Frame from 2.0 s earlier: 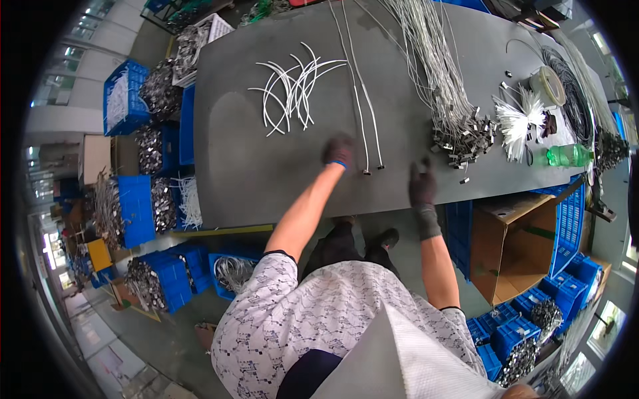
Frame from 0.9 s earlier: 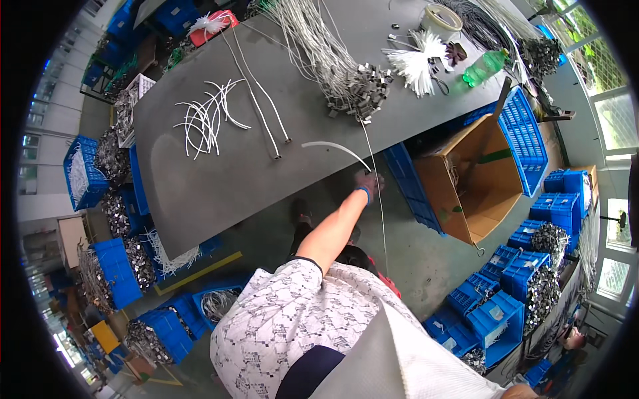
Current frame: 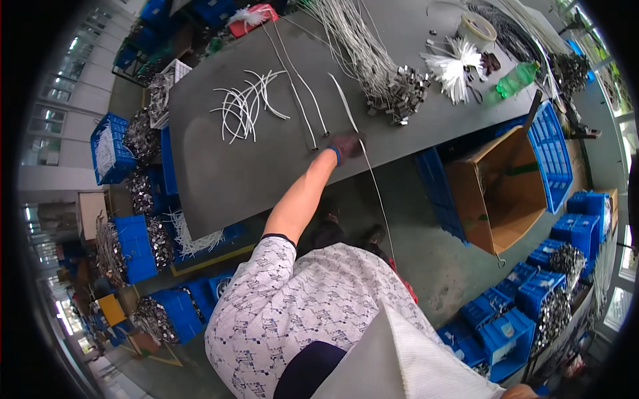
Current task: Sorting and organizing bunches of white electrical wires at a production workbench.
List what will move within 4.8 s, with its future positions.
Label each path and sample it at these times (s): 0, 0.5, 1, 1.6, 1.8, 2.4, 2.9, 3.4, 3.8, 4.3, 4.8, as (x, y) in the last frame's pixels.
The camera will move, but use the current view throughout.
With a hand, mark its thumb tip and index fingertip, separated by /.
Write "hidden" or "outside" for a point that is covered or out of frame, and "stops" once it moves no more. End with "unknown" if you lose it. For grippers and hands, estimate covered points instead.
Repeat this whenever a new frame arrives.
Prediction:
thin wire with metal end clip: (375, 185) (324, 70) (314, 73) stops
thin wire with metal end clip: hidden hidden hidden hidden hidden (413, 196) (401, 195) (386, 195) (380, 190) (369, 170) (319, 78)
short white sleeve tube: (345, 105) (340, 110) (331, 115) stops
short white sleeve tube: hidden hidden hidden (249, 138) (256, 137) (299, 132) (349, 90) (316, 65) (337, 65) (335, 102) (350, 116)
left hand: (364, 136)/(363, 138) (364, 137)/(366, 144) (301, 112)/(296, 118) (274, 156)/(271, 159) (275, 159)/(272, 160) (338, 147)/(339, 147) (399, 123)/(398, 127) (349, 102)/(349, 104) (338, 94)/(336, 94) (356, 150)/(356, 147) (372, 150)/(370, 156)
right hand: (411, 302)/(411, 301) (377, 135)/(372, 137) (394, 131)/(407, 120) (396, 122)/(399, 127) (397, 131)/(397, 135) (432, 297)/(433, 297) (426, 336)/(427, 336) (421, 314)/(422, 314) (414, 311)/(415, 312) (396, 271)/(397, 271) (382, 147)/(378, 149)

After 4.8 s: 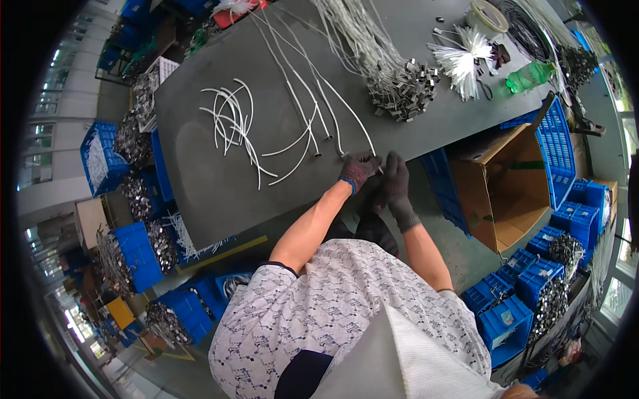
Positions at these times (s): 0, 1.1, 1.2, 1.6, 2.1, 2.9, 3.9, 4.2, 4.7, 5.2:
thin wire with metal end clip: (318, 74) (283, 70) (283, 70) (283, 70) (283, 70) (283, 70) (283, 70) hidden hidden hidden
thin wire with metal end clip: hidden hidden hidden (421, 156) (403, 194) (377, 185) (364, 182) (359, 185) (301, 85) (305, 88)
short white sleeve tube: (353, 115) (327, 108) (327, 108) (327, 108) (327, 108) hidden hidden hidden hidden hidden
short white sleeve tube: (298, 165) (265, 152) (259, 152) (321, 150) (383, 129) (266, 60) (301, 49) (281, 73) (334, 114) (339, 121)
left hand: (380, 157)/(377, 164) (280, 182)/(281, 182) (268, 184)/(271, 183) (343, 177)/(345, 175) (412, 143)/(410, 145) (301, 94)/(308, 94) (300, 82)/(312, 86) (299, 95)/(303, 98) (361, 153)/(362, 156) (278, 143)/(275, 141)
right hand: (391, 156)/(387, 156) (391, 112)/(403, 112) (395, 114)/(405, 120) (432, 210)/(433, 208) (426, 327)/(427, 328) (431, 286)/(431, 286) (420, 248)/(421, 249) (414, 249)/(413, 252) (372, 162)/(367, 166) (384, 115)/(399, 106)

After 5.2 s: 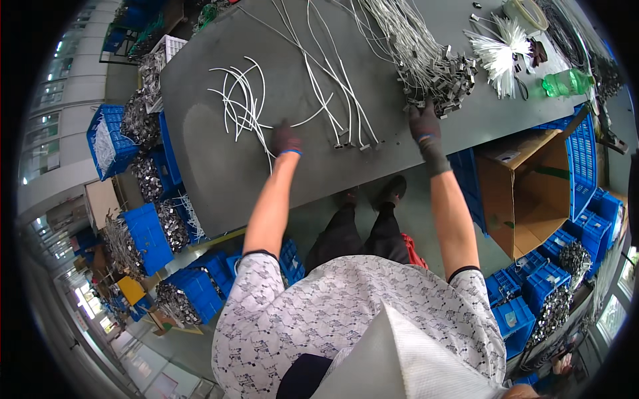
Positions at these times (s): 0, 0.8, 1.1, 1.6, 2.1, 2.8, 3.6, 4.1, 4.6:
thin wire with metal end clip: hidden (439, 159) (435, 185) (427, 205) (409, 208) (317, 59) hidden hidden hidden
thin wire with metal end clip: hidden hidden hidden hidden hidden hidden hidden (444, 188) (426, 194)
short white sleeve tube: (310, 118) (276, 119) (378, 119) (394, 75) (341, 58) (346, 117) hidden hidden hidden
short white sleeve tube: hidden hidden (268, 162) (268, 162) (268, 162) (268, 162) (272, 135) (298, 116) (401, 141)
short white sleeve tube: hidden hidden hidden hidden hidden hidden hidden (278, 105) (299, 114)
left hand: (291, 129)/(288, 126) (308, 153)/(311, 154) (405, 158)/(407, 158) (412, 101)/(409, 107) (389, 98)/(386, 96) (382, 154)/(381, 161) (298, 158)/(295, 163) (340, 145)/(343, 147) (420, 147)/(421, 152)
right hand: (411, 104)/(427, 95) (441, 239)/(441, 240) (440, 293)/(440, 293) (446, 317)/(446, 314) (440, 301)/(440, 298) (397, 153)/(394, 152) (409, 121)/(415, 116) (433, 296)/(437, 296) (436, 316)/(439, 316)

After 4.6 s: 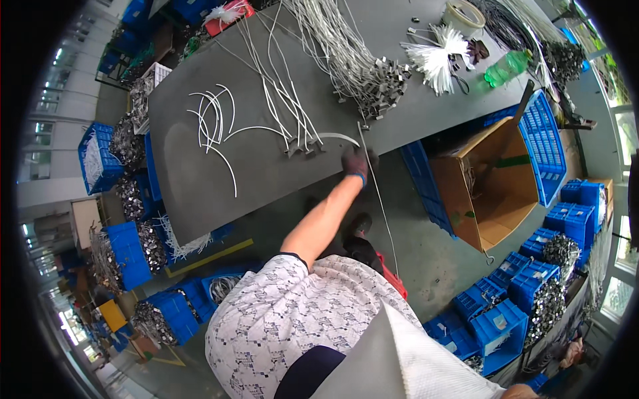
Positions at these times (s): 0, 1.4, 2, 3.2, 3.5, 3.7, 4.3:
thin wire with metal end clip: (381, 199) (285, 72) hidden hidden hidden hidden hidden
thin wire with metal end clip: hidden hidden hidden (391, 184) (381, 200) (386, 210) (333, 113)
short white sleeve tube: (334, 135) (295, 107) hidden hidden hidden hidden hidden
short white sleeve tube: (257, 128) (257, 128) (251, 118) (327, 138) (350, 137) (312, 76) (342, 136)
left hand: (359, 144)/(360, 149) (318, 143)/(322, 146) (261, 135)/(256, 138) (355, 169)/(354, 170) (378, 152)/(377, 154) (353, 110)/(352, 116) (366, 182)/(363, 182)
right hand: (407, 319)/(411, 320) (326, 135)/(328, 136) (354, 127)/(364, 124) (413, 296)/(415, 297) (414, 327)/(414, 326) (420, 323)/(419, 319) (376, 221)/(381, 213)

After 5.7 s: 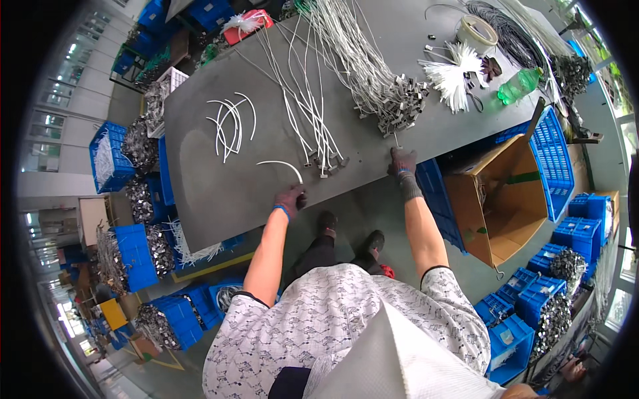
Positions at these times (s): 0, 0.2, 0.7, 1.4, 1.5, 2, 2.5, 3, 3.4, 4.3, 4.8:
thin wire with metal end clip: (396, 140) (364, 143) (402, 201) (417, 242) (415, 245) (401, 199) (393, 186) (322, 139) (315, 108) hidden hidden
short white sleeve tube: (285, 164) (288, 176) (351, 159) (418, 158) (436, 144) (313, 61) (345, 93) (308, 131) (312, 137) hidden hidden
left hand: (298, 188)/(299, 191) (311, 191)/(312, 193) (377, 187)/(377, 187) (434, 205)/(433, 210) (450, 183)/(448, 186) (350, 74)/(349, 76) (362, 127)/(359, 125) (350, 174)/(354, 169) (324, 179)/(327, 172) (370, 179)/(375, 164) (371, 181)/(381, 168)
right hand: (389, 157)/(395, 150) (374, 151)/(380, 150) (419, 301)/(423, 297) (438, 351)/(436, 344) (430, 327)/(429, 323) (430, 302)/(429, 302) (423, 285)/(422, 283) (365, 190)/(369, 178) (339, 164)/(338, 166) (405, 269)/(409, 271) (381, 267)/(382, 268)

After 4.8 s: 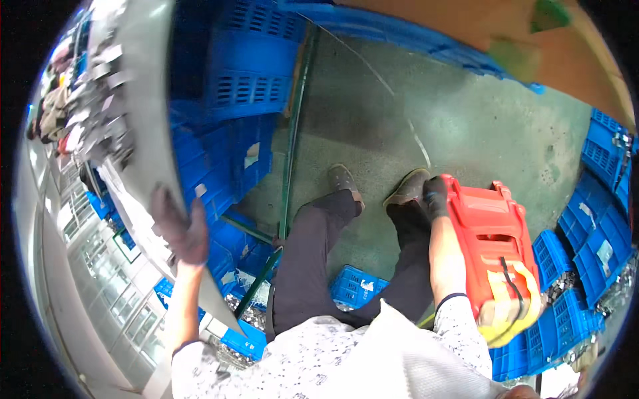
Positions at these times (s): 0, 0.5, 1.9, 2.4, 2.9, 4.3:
thin wire with metal end clip: (387, 88) (397, 252) (222, 158) (246, 184) (176, 262) hidden
short white sleeve tube: hidden hidden (138, 241) (148, 224) (68, 270) hidden
left hand: (196, 199)/(166, 185) (387, 240)/(376, 223) (171, 235)/(172, 234) (188, 179)/(191, 176) (78, 233)/(81, 231) (163, 256)/(168, 254)
right hand: (429, 184)/(434, 183) (454, 386)/(456, 380) (383, 328)/(389, 311) (466, 347)/(476, 330) (518, 304)/(517, 295) (103, 183)/(83, 162)

